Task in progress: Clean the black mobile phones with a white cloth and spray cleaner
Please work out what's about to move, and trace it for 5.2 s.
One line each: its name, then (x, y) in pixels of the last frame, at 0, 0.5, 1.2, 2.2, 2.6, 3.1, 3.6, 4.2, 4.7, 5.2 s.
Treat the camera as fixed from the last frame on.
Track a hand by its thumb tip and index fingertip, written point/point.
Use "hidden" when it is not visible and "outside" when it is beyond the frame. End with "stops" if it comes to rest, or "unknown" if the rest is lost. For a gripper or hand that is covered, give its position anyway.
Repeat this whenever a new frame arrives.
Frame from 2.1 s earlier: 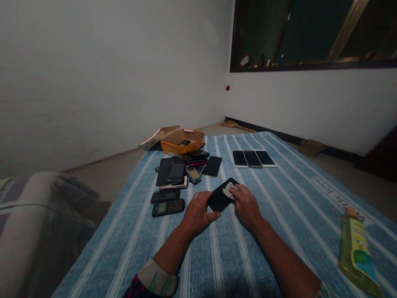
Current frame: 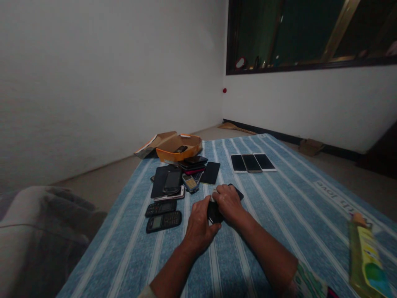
white cloth: (213, 198) (231, 183) (238, 191) (235, 217) (234, 219) (242, 212) (236, 210) stops
yellow-green spray bottle: (367, 260) (367, 260) (367, 260) (367, 260) (367, 260) (356, 259) (351, 257) (295, 263) (286, 266) (289, 266)
left hand: (214, 223)/(212, 197) (214, 224)/(215, 199) (214, 224)/(213, 198) (237, 231)/(230, 202) (235, 225)/(235, 210) (243, 212)/(241, 206) (238, 210)/(236, 204) stops
right hand: (216, 196)/(215, 199) (235, 184)/(229, 183) (242, 192)/(236, 191) (231, 219)/(229, 210) (232, 211)/(229, 211) (332, 212)/(330, 205) (316, 212)/(320, 190) (262, 224)/(252, 193) (252, 229)/(240, 205) (254, 224)/(243, 202)

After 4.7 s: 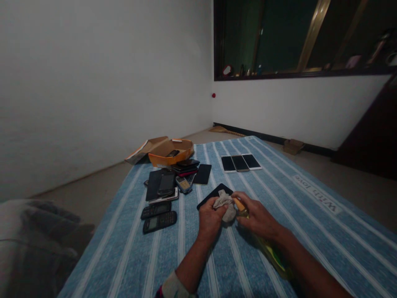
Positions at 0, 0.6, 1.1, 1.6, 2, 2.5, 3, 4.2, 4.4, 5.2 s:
white cloth: (226, 206) (227, 206) (226, 207) (225, 207) (226, 207) (225, 206) (226, 206) (217, 200) (216, 202) (214, 206)
yellow-green spray bottle: (265, 243) (267, 242) (284, 238) (310, 236) (328, 234) stops
left hand: (227, 205)/(227, 201) (228, 206)/(227, 202) (227, 207)/(226, 202) (227, 206)/(225, 201) (229, 207)/(227, 202) (228, 207)/(228, 203) (226, 211)/(226, 201) (212, 214)/(208, 201) (215, 220)/(210, 204) (211, 218)/(206, 199)
right hand: (240, 219)/(229, 200) (242, 215)/(232, 197) (261, 200)/(259, 184) unknown

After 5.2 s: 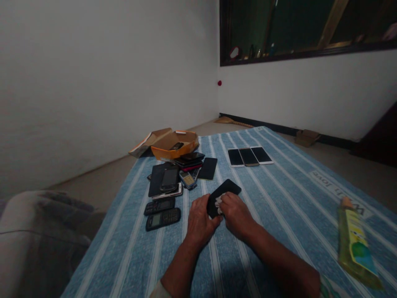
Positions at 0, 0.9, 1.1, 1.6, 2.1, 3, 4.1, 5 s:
white cloth: (219, 203) (210, 201) (209, 202) (226, 185) (217, 194) (216, 208) (222, 201) (223, 202)
right hand: (225, 206)/(221, 209) (213, 207)/(211, 208) (212, 204)/(210, 205) (229, 187)/(224, 188) (221, 197)/(219, 198) (221, 213)/(218, 214) (226, 207)/(223, 206) (226, 210)/(226, 209)

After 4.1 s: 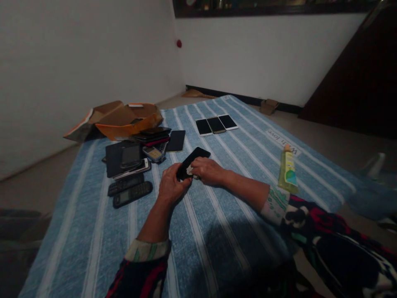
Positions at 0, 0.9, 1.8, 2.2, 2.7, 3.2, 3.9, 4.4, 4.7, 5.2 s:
white cloth: (190, 171) (192, 171) (192, 169) (196, 164) (195, 164) (191, 169) stops
right hand: (195, 174)/(192, 175) (195, 177)/(195, 176) (195, 173)/(197, 173) (199, 167)/(200, 168) (198, 167)/(199, 169) (194, 173)/(195, 173) stops

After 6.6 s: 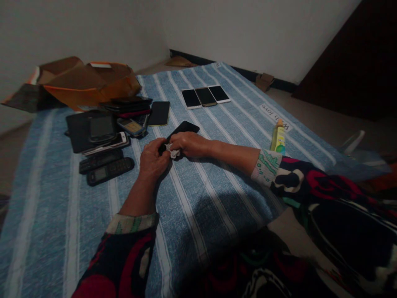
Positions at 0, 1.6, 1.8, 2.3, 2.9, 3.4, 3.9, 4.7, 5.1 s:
white cloth: (173, 151) (186, 141) (181, 148) (182, 146) (175, 144) (180, 147) (182, 143) (186, 139) (184, 144)
left hand: (168, 151)/(171, 143) (169, 155)/(170, 144) (168, 155)/(169, 145) (180, 161)/(170, 143) (175, 158)/(166, 138) (183, 155)/(172, 138) stops
right hand: (177, 150)/(174, 154) (190, 148)/(186, 152) (186, 151)/(181, 155) (187, 150)/(179, 150) (181, 150)/(176, 153) (188, 148)/(185, 152) (189, 145)/(186, 150) (193, 142)/(187, 147) (191, 147)/(187, 152)

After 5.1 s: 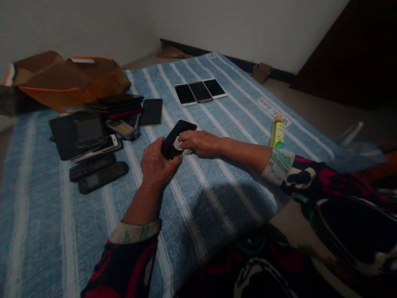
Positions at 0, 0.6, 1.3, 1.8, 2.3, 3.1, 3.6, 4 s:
black smartphone: (177, 138) (177, 138) (177, 138) (174, 141) (169, 138) (164, 133) (159, 131) (157, 135)
white cloth: (180, 145) (178, 146) (176, 141) (183, 137) (177, 135) (165, 135) (156, 141) (164, 128)
left hand: (179, 156)/(167, 140) (180, 156)/(167, 140) (179, 156)/(165, 139) (176, 156)/(162, 139) (169, 150)/(162, 145) (152, 145)/(156, 143) (147, 145)/(153, 144) (145, 146)/(152, 145)
right hand: (187, 147)/(184, 152) (188, 146)/(183, 153) (180, 146)/(178, 149) (187, 141)/(179, 145) (183, 137)/(172, 137) (166, 133)/(154, 132) (157, 137)/(146, 139) (168, 127)/(154, 127)

